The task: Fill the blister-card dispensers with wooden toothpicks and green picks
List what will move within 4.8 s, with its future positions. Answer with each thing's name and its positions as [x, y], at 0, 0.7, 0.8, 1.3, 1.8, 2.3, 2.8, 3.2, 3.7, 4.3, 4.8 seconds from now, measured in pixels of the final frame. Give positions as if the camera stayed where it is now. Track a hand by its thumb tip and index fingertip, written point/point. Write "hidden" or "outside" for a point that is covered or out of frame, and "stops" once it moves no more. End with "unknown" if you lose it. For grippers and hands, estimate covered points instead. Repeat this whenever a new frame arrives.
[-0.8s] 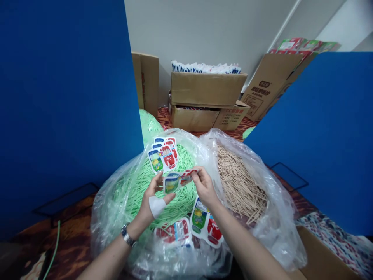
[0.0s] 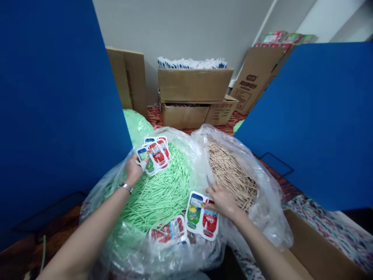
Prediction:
soda-can print blister card: [202, 215] [206, 204] [207, 203] [200, 214] [197, 212] [195, 210] [196, 211] [197, 212] [197, 209] [198, 199] [198, 196]
bunch of wooden toothpicks: hidden hidden hidden hidden hidden hidden hidden hidden [239, 186] [228, 173] [208, 191]
left hand: [150, 158]/[145, 158] [180, 195]/[179, 180] [190, 208]/[186, 187] [202, 221]/[197, 226] unknown
right hand: [207, 204]/[209, 195] [213, 194]/[212, 193] [212, 195]/[213, 197] [200, 205]/[203, 209] [234, 181]/[231, 180] [238, 178]/[236, 178] [239, 180]/[239, 178] [232, 180]/[234, 177] [235, 174]/[232, 179] [223, 177]/[218, 175] [212, 188]/[208, 171]

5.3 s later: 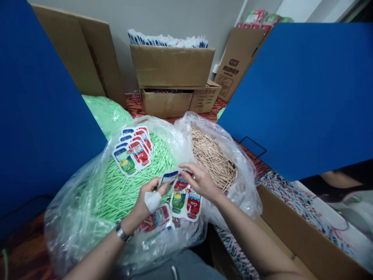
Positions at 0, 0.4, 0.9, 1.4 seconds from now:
soda-can print blister card: [175, 177] [158, 179] [133, 167] [135, 170]
left hand: [168, 185]/[168, 187] [157, 183]/[156, 186] [133, 176]/[124, 182] [135, 179]/[125, 187]
right hand: [181, 174]/[177, 168] [154, 176]/[162, 178] [148, 198]/[148, 195] [138, 211]/[138, 207]

